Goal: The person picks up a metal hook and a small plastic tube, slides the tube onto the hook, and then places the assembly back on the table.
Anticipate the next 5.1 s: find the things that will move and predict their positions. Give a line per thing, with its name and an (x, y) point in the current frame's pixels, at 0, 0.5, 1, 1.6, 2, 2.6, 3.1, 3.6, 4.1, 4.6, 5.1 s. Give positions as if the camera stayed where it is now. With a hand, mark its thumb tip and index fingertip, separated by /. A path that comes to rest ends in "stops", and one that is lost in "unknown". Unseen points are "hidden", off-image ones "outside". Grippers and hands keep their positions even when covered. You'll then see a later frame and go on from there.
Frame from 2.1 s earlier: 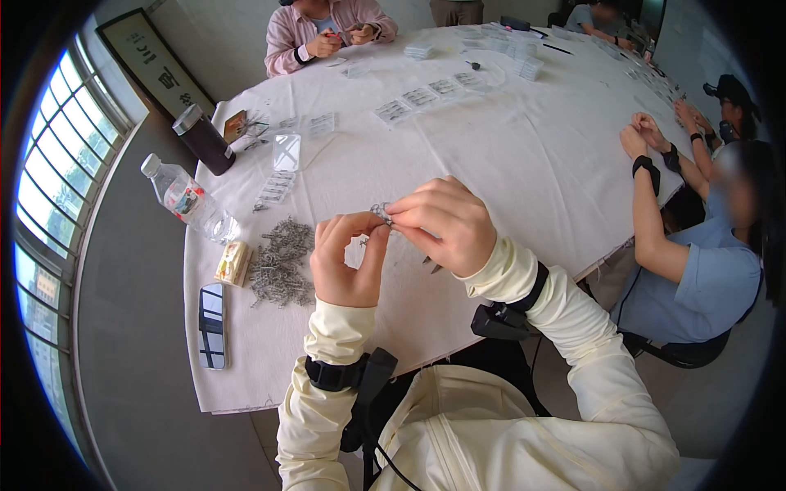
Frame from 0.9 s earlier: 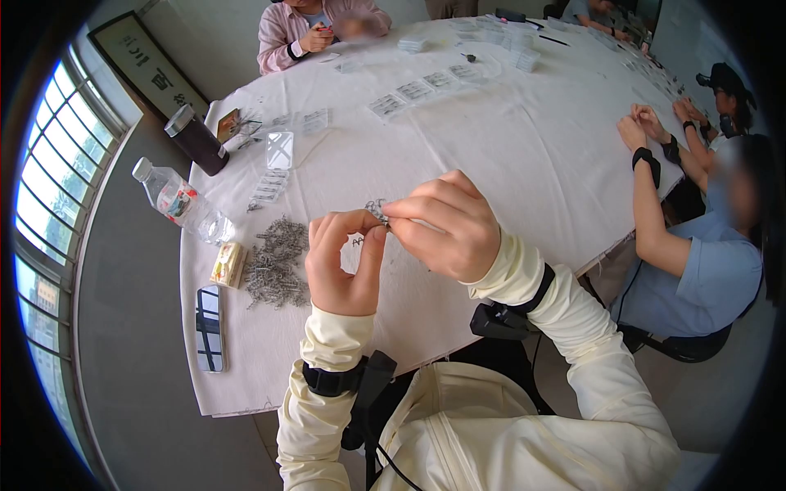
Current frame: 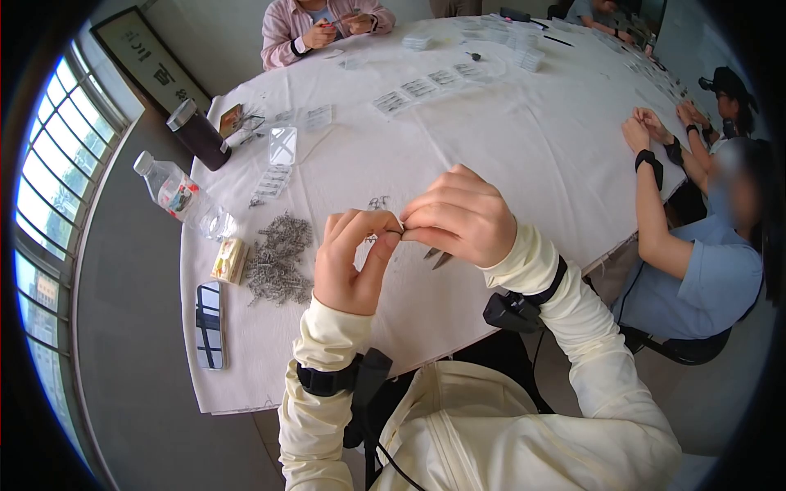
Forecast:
metal fishing hook rig with coil spring: (395, 231) (390, 241) (372, 230) (377, 233) (379, 230) (392, 226) (392, 228) stops
left hand: (392, 236)/(390, 229) (381, 235)/(388, 231) (356, 221)/(365, 216) (360, 221)/(368, 216) (359, 221)/(367, 215) (379, 225)/(387, 223) (380, 227)/(380, 226) (379, 227)/(379, 227) (388, 230)/(387, 229) stops
right hand: (412, 236)/(417, 224) (419, 216)/(414, 211) (391, 246)/(377, 233) (391, 241)/(383, 231) (396, 233)/(386, 228) (407, 211)/(396, 214) (401, 226)/(396, 223) (402, 229)/(394, 226) (405, 226)/(392, 222) (401, 223)/(395, 221) (405, 221)/(399, 220)

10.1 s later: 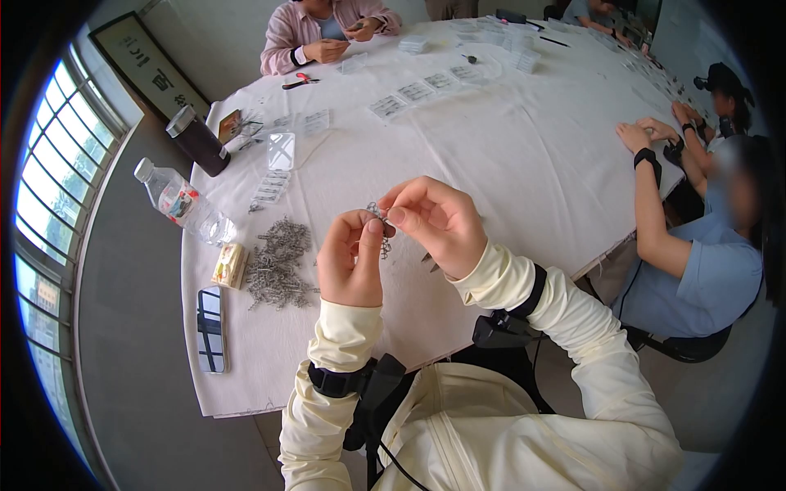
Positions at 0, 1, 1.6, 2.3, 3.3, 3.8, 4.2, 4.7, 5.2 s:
metal fishing hook rig with coil spring: (384, 233) (384, 235) (386, 233) (391, 234) (389, 232) (385, 236) (395, 235) (399, 244) (390, 237)
left hand: (375, 223)/(380, 222) (375, 226)/(378, 228) (378, 229)/(371, 228) (381, 235)/(377, 233) (379, 236)/(375, 230) (381, 237)/(380, 232) (386, 244)/(386, 235) (388, 255)/(390, 240) (389, 244)/(383, 240)
right hand: (395, 214)/(394, 213) (403, 233)/(398, 222) (404, 232)/(404, 222) (409, 237)/(410, 226) (405, 237)/(405, 224) (410, 235)/(408, 224) (411, 240)/(417, 227) (407, 250)/(412, 234) (404, 245)/(404, 232)

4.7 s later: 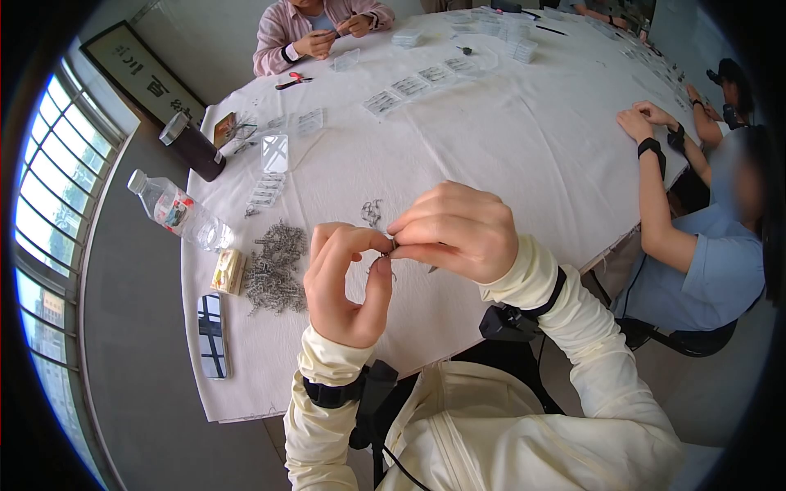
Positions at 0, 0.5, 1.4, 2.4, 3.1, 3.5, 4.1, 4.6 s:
left hand: (380, 261)/(382, 246) (381, 249)/(375, 245) (379, 240)/(371, 241) (377, 247)/(373, 246) (366, 245)/(363, 245) (366, 243)/(366, 243) (367, 249)/(364, 247) (374, 258)/(371, 251)
right hand: (399, 254)/(404, 239) (397, 250)/(395, 237) (402, 237)/(403, 236) (405, 238)/(403, 234) (398, 248)/(402, 239) stops

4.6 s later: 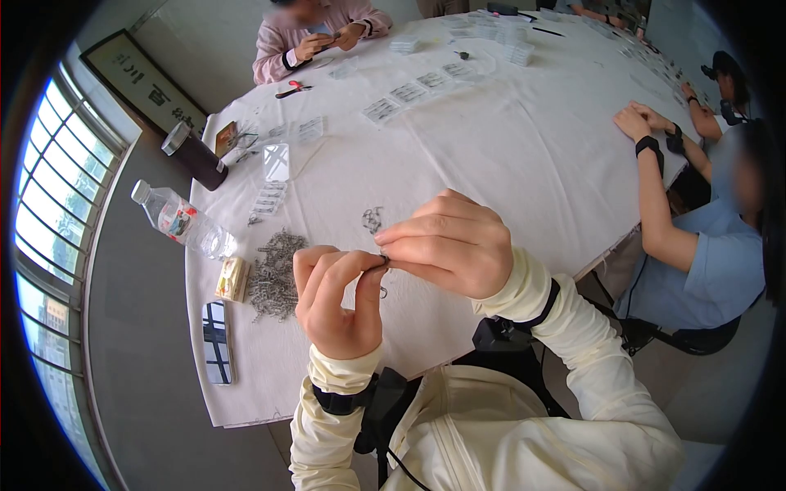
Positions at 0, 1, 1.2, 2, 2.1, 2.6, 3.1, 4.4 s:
left hand: (374, 265)/(371, 258) (363, 256)/(371, 250) (364, 256)/(375, 249) (377, 267)/(374, 248) (379, 267)/(374, 248) (389, 272)/(376, 249) (385, 268)/(378, 246) (384, 264)/(376, 251)
right hand: (396, 259)/(398, 247) (394, 245)/(399, 240) (396, 237)/(397, 236) (404, 232)/(405, 233) (404, 231)/(403, 231) (402, 252)/(398, 244) (410, 243)/(410, 237) (411, 244)/(411, 237)

